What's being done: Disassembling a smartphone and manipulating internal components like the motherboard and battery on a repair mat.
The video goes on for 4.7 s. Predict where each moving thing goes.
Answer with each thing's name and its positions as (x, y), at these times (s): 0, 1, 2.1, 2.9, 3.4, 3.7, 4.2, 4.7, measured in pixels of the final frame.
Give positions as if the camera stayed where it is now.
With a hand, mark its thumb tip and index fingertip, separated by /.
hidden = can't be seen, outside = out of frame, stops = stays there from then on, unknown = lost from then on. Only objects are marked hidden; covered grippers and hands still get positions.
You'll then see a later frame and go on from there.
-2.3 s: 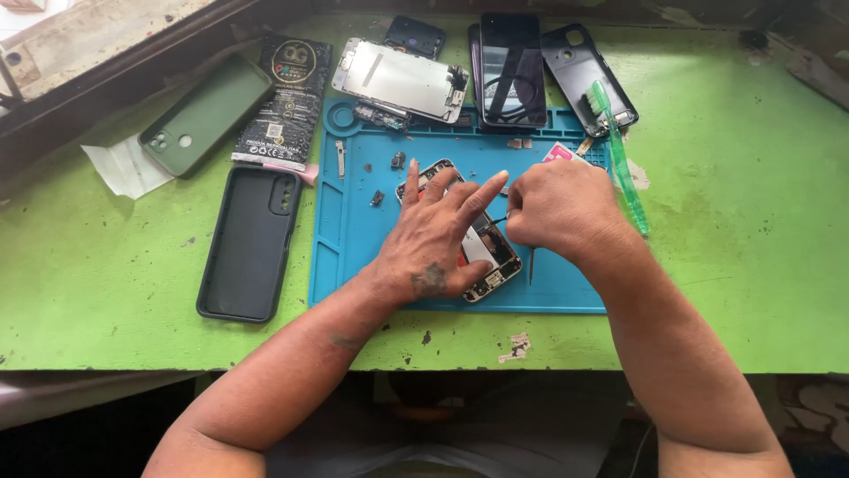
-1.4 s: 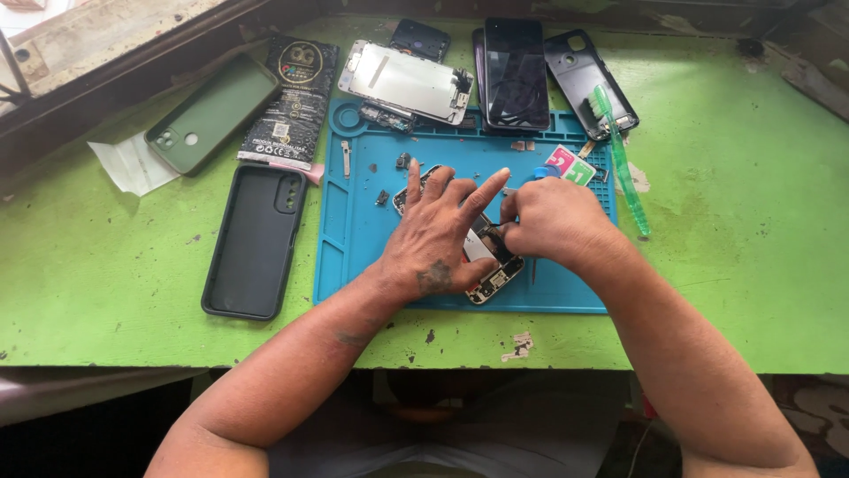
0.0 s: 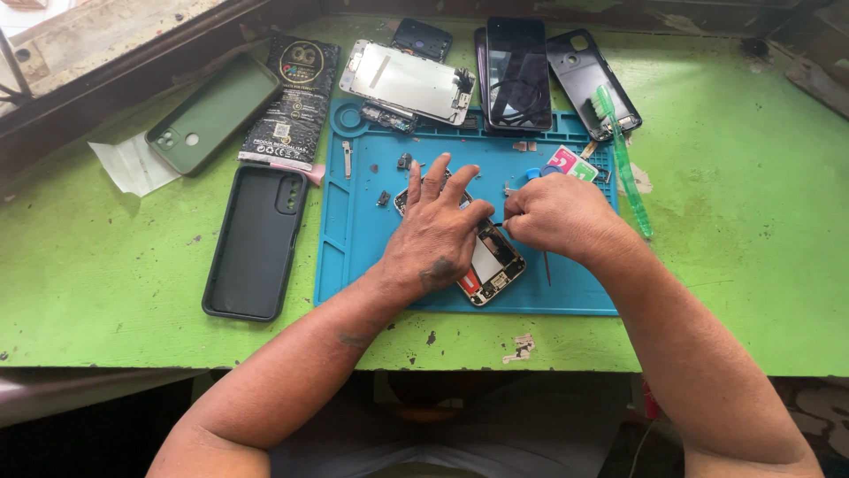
thin black pry tool: (500, 224) (521, 231) (516, 225) (518, 233) (517, 232) (515, 232) stops
left hand: (472, 226)/(488, 217) (489, 229)/(488, 227) (485, 221)/(482, 222) (474, 224)/(475, 217) stops
right hand: (522, 221)/(507, 228) (499, 226)/(502, 236) (517, 219)/(514, 227) (519, 225)/(515, 241) (521, 223)/(516, 239) (521, 222)/(515, 237) (516, 222)/(512, 238) (514, 221)/(512, 238)

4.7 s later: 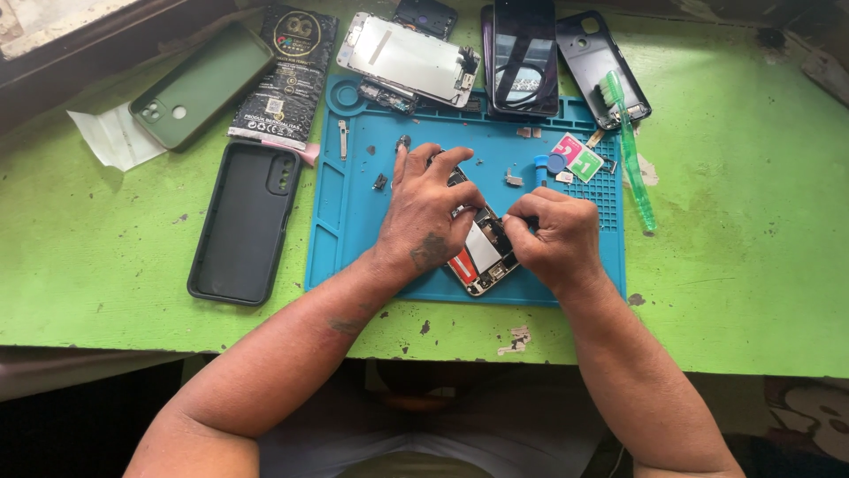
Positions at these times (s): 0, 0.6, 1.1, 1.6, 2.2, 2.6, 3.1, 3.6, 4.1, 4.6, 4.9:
thin black pry tool: (509, 219) (505, 218) (509, 216) (513, 211) (517, 213) (513, 212) (514, 211) (513, 210) (513, 210) (510, 205) (506, 200)
narrow phone motherboard: (487, 223) (487, 223) (487, 223) (487, 223) (487, 223) (487, 223) (487, 223) (487, 223) (486, 213) (488, 210) (485, 197)
left hand: (472, 210)/(477, 209) (475, 212)/(476, 209) (475, 214)/(476, 209) (476, 214)/(477, 209) (469, 205)/(476, 203) (462, 199)/(472, 199) (464, 201)/(479, 200) (471, 211)/(479, 203) (463, 212)/(469, 204) (462, 204)/(468, 204) (466, 190)/(470, 188)
right hand: (515, 210)/(513, 227) (515, 209)/(511, 224) (514, 211)/(507, 220) (520, 203)/(517, 217) (527, 201)/(523, 218) (522, 202)/(517, 217) (521, 205)/(514, 215) (523, 201)/(520, 216) (521, 200)/(523, 217) (517, 195)/(518, 211) (517, 193)/(516, 206)

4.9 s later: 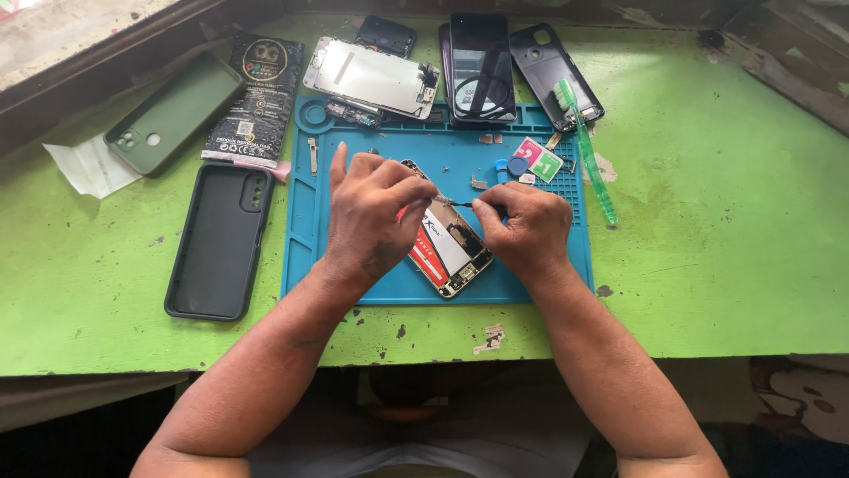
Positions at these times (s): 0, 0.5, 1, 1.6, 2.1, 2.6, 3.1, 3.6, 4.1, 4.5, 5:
narrow phone motherboard: (438, 200) (426, 172) (442, 187) (458, 196) (468, 160) (496, 145) stops
left hand: (430, 197)/(433, 195) (415, 170)/(427, 170) (430, 181)/(441, 187) (448, 193)/(461, 199) (440, 184)/(442, 152) (437, 195)/(446, 170) (439, 200)/(447, 174) (440, 202)/(446, 177) (439, 205)/(444, 179) stops
right hand: (479, 197)/(480, 210) (480, 194)/(478, 198) (474, 202)/(475, 196) (463, 203)/(465, 199) (496, 175)/(499, 172) (526, 161)/(526, 158) (519, 159)/(520, 161) (530, 152)/(530, 151) (529, 149)/(534, 134) (545, 145)/(539, 135) (602, 143)/(585, 132)

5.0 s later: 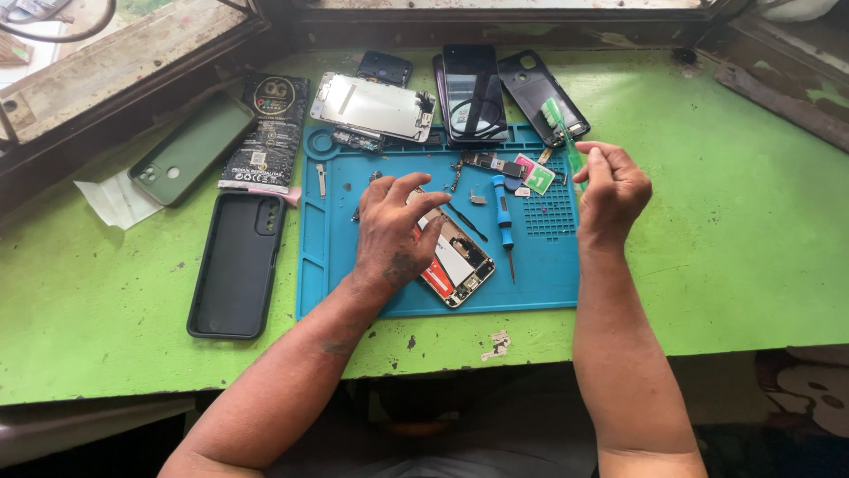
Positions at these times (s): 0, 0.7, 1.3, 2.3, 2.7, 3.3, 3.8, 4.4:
right hand: (592, 155)/(576, 146) (535, 181)/(533, 183) (526, 183)/(525, 180) (522, 191)/(518, 178) (525, 191)/(521, 180) (549, 182)/(534, 175) (527, 193)/(518, 174) (517, 193)/(517, 173)

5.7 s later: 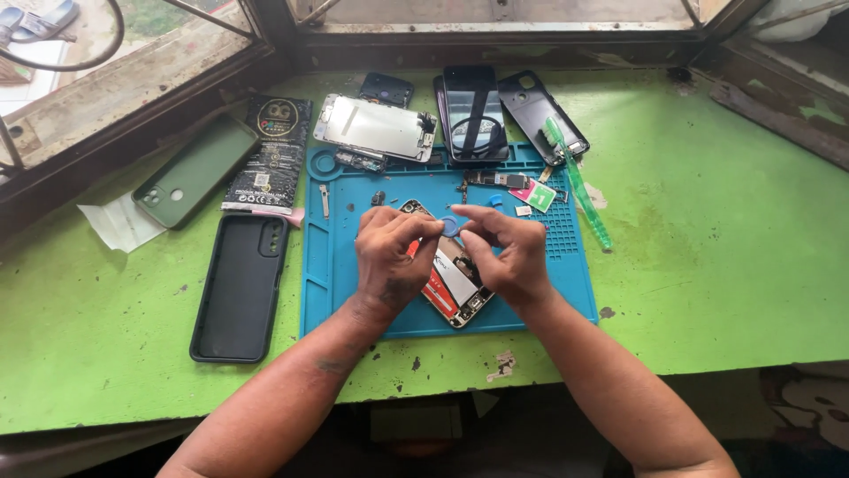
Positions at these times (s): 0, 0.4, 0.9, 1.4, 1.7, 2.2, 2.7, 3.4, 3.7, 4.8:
blue plastic opening pick: (450, 227) (450, 219) (450, 224) (446, 242) (446, 242) (447, 242) (446, 241) (445, 242) (445, 242) (467, 249)
left hand: (440, 227)/(443, 231) (441, 229)/(443, 226) (446, 234)/(445, 241) (450, 280)/(437, 195) (442, 320)/(436, 204) (455, 315)/(441, 208) (461, 315)/(438, 221) (460, 316)/(438, 238) (460, 316)/(434, 243) (458, 315)/(434, 247)
right hand: (464, 233)/(454, 212) (461, 228)/(447, 208) (457, 233)/(447, 208) (453, 239)/(451, 235) (453, 238)/(451, 236) (454, 231)/(446, 230) (452, 224)/(442, 223) (449, 229)/(442, 227) (452, 232)/(442, 229) (478, 238)/(468, 240)

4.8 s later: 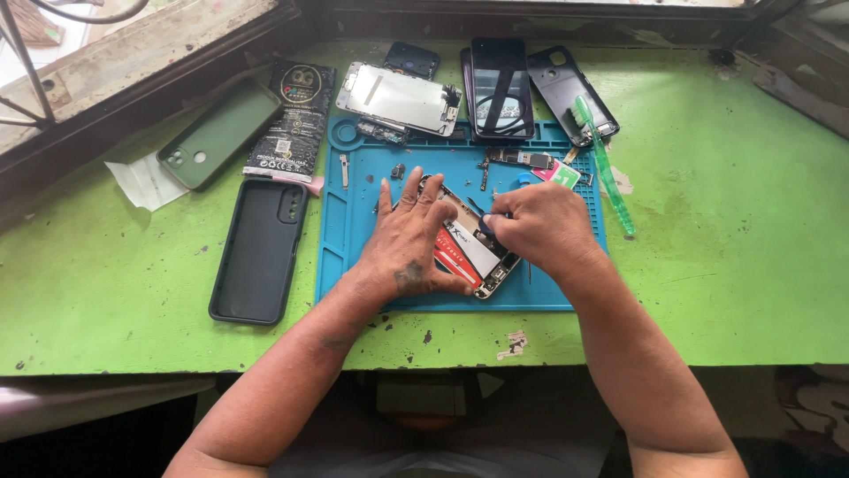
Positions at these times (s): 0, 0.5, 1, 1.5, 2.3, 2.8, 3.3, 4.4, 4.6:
blue plastic opening pick: (487, 226) (490, 240) (490, 243) (493, 242) (491, 242) (491, 241) (492, 242) (500, 237) (485, 224)
right hand: (498, 215)/(487, 216) (501, 231)/(492, 235) (499, 232)/(499, 240) (499, 230)/(497, 238) (497, 232)/(500, 240) (498, 229)/(498, 239) (494, 230)/(491, 234) (511, 228)/(500, 228) (494, 215)/(488, 218)

